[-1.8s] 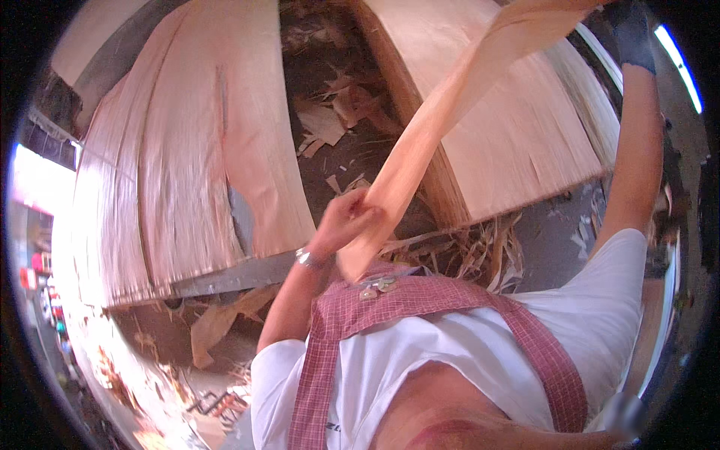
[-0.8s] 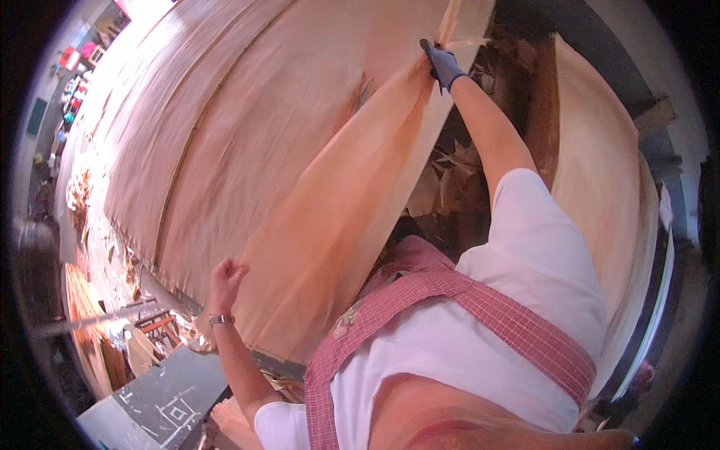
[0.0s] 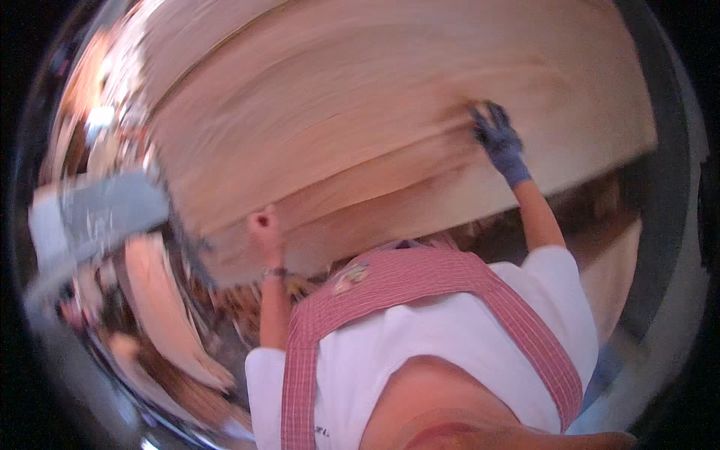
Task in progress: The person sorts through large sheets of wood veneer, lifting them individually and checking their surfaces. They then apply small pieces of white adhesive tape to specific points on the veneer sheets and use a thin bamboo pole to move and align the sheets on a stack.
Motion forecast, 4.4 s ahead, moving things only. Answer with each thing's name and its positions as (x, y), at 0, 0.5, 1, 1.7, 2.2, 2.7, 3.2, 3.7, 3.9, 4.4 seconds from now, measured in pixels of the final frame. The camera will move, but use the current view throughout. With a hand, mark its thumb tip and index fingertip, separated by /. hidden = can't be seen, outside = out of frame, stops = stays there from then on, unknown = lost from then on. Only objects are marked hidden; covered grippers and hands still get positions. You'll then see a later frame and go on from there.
long narrow veneer strip: (371, 174) (362, 158) (360, 153) (350, 155) (348, 159) (355, 173) (365, 185) (365, 158) stops
small utility knife: hidden hidden hidden hidden hidden (441, 152) (410, 175) (270, 227) (237, 248) (221, 258)
left hand: (270, 207)/(263, 214) (266, 231)/(275, 237) (234, 240)/(245, 246) (223, 255)/(230, 260) (220, 257)/(224, 265) (246, 207)/(214, 206) (242, 208)/(214, 206) (228, 258)/(208, 248) (226, 264)/(206, 248) (218, 265)/(210, 249)
right hand: (479, 132)/(477, 113) (484, 126)/(481, 106) (480, 126)/(478, 105) (470, 137)/(467, 115) (466, 147)/(467, 124) (444, 150)/(440, 128) (410, 176)/(410, 155) (287, 233)/(274, 221) (246, 251)/(243, 243) (230, 262)/(225, 257)

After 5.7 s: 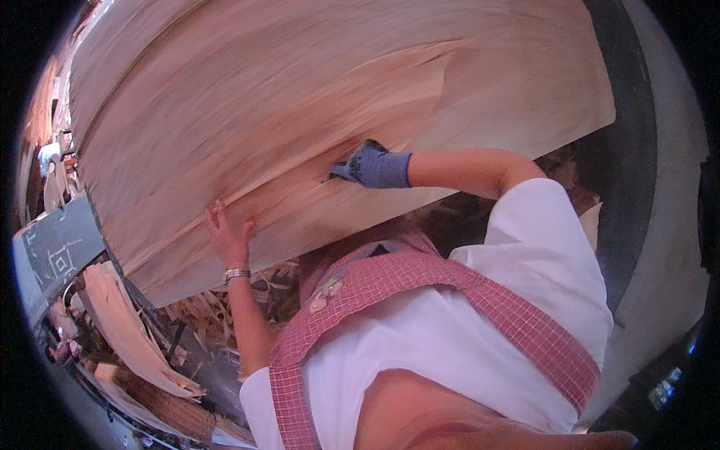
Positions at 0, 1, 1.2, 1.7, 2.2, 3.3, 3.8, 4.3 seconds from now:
small utility knife: (333, 174) (344, 56) (173, 166) (126, 211) (204, 164) (431, 54) (434, 86) hidden
thin veneer offcut: hidden hidden hidden hidden hidden (372, 88) (413, 88) (503, 256)
left hand: (248, 224)/(218, 200) (237, 197)/(213, 183) (152, 209)/(138, 208) (135, 222)/(121, 223) (177, 192)/(164, 178) (223, 175)/(203, 161) (232, 164)/(201, 144) (262, 151)/(237, 122)
right hand: (346, 175)/(336, 174) (344, 61)/(337, 53) (177, 166)/(179, 160) (133, 208)/(130, 204) (219, 160)/(215, 154) (432, 63)/(430, 55) (431, 87)/(429, 82) (443, 301)/(451, 302)

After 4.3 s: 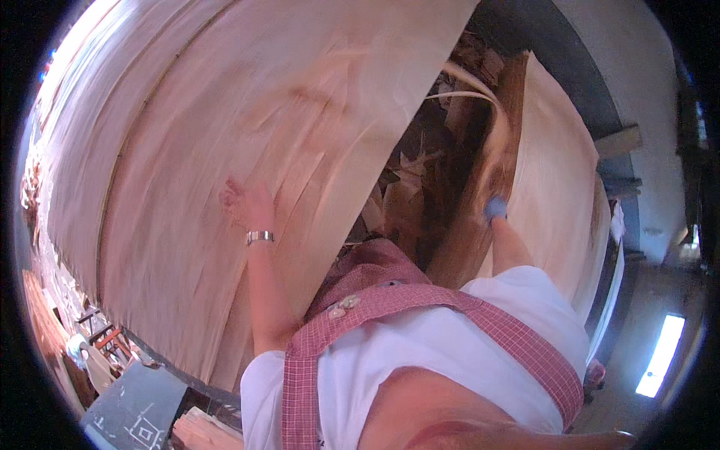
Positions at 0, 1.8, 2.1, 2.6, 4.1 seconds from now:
small utility knife: hidden hidden (140, 446) (131, 392) (120, 337)

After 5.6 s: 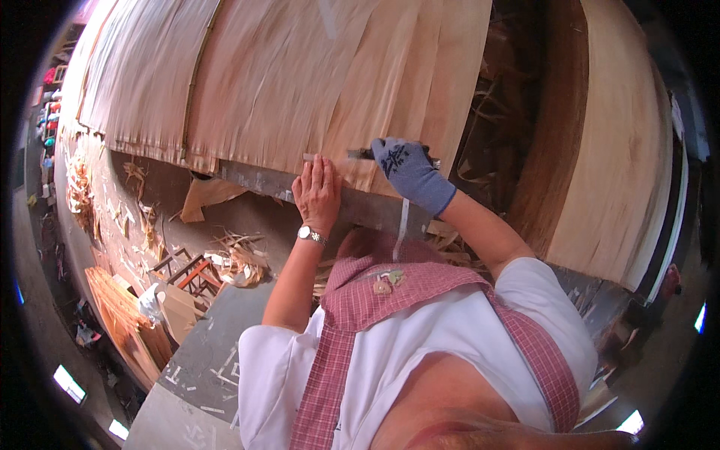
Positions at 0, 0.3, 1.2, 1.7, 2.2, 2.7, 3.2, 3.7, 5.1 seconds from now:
small utility knife: (362, 153) (390, 63) (488, 124) (417, 171) (455, 27) outside outside outside outside
length of white adhesive tape: (403, 216) (401, 163) (481, 122) (406, 174) (473, 75) outside outside outside outside
left hand: (336, 175)/(326, 158) (332, 167)/(326, 144) (351, 139)/(345, 120) (413, 198)/(409, 176) (429, 89)/(426, 66) (451, 44)/(441, 30) outside outside outside
right hand: (386, 151)/(392, 144) (381, 79)/(385, 86) (499, 135)/(492, 127) (419, 174)/(421, 166) (449, 40)/(450, 48) outside/(469, 1) outside outside outside

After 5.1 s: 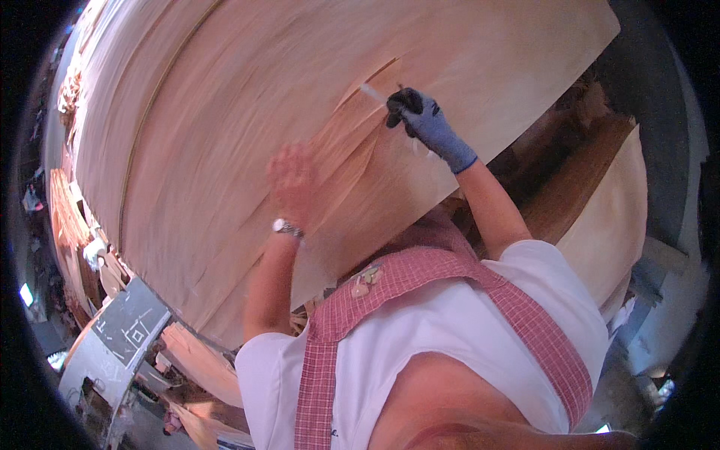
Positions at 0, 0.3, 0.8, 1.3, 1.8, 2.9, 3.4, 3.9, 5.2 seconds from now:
small utility knife: (402, 92) (426, 72) (404, 64) (413, 67) (440, 80) (269, 199) (335, 196) (360, 213) (148, 267)
length of white adhesive tape: (376, 94) (401, 72) (384, 69) (391, 78) (416, 89) (256, 211) (325, 208) (333, 211) hidden
left hand: (316, 166)/(312, 146) (393, 144)/(374, 102) (390, 134)/(371, 100) (375, 94)/(383, 70) (374, 97)/(386, 72) (266, 234)/(252, 217) (255, 254)/(239, 241) (253, 260)/(233, 250) (127, 244)/(120, 237)
right hand: (391, 105)/(391, 106) (410, 79)/(408, 82) (397, 75)/(392, 80) (405, 78)/(403, 86) (432, 97)/(428, 102) (266, 214)/(273, 213) (319, 207)/(333, 202) (341, 214)/(361, 210) (145, 269)/(145, 264)

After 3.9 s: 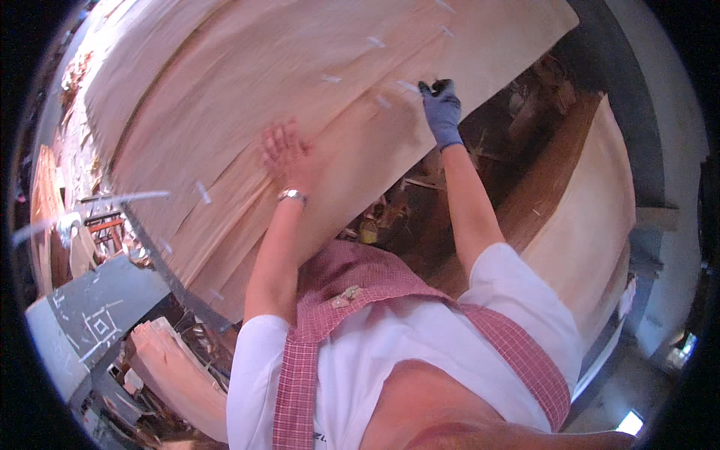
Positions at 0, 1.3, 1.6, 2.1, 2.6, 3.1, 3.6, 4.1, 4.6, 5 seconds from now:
long narrow veneer strip: (315, 129) (315, 129) (315, 129) (315, 129) (315, 129) (341, 178) (369, 229) (395, 278) (476, 338) (468, 368)
large veneer sheet: (231, 90) (231, 90) (217, 76) (229, 76) (259, 94) (302, 106) (344, 193) (446, 316) (489, 355) (491, 365)
small utility knife: (436, 85) (141, 185) hidden hidden hidden hidden hidden hidden hidden hidden
thin bamboo pole: (152, 88) (152, 88) (170, 94) (183, 151) (176, 233) (223, 219) (270, 338) hidden hidden hidden
left hand: (309, 143)/(291, 121) (120, 165)/(116, 154) (116, 141)/(113, 128) (115, 91)/(117, 91) (226, 217)/(233, 207) (225, 286)/(232, 267) (235, 351)/(241, 343) (272, 326)/(285, 314) (360, 364)/(364, 352) (386, 399)/(387, 387)
right hand: (421, 83)/(434, 88) (137, 187)/(138, 185) (137, 181)/(141, 178) (162, 228)/(168, 230) (163, 247)/(173, 247) (194, 238)/(200, 237) (300, 370)/(299, 365) (404, 442)/(405, 437) outside (458, 449)/(461, 445)

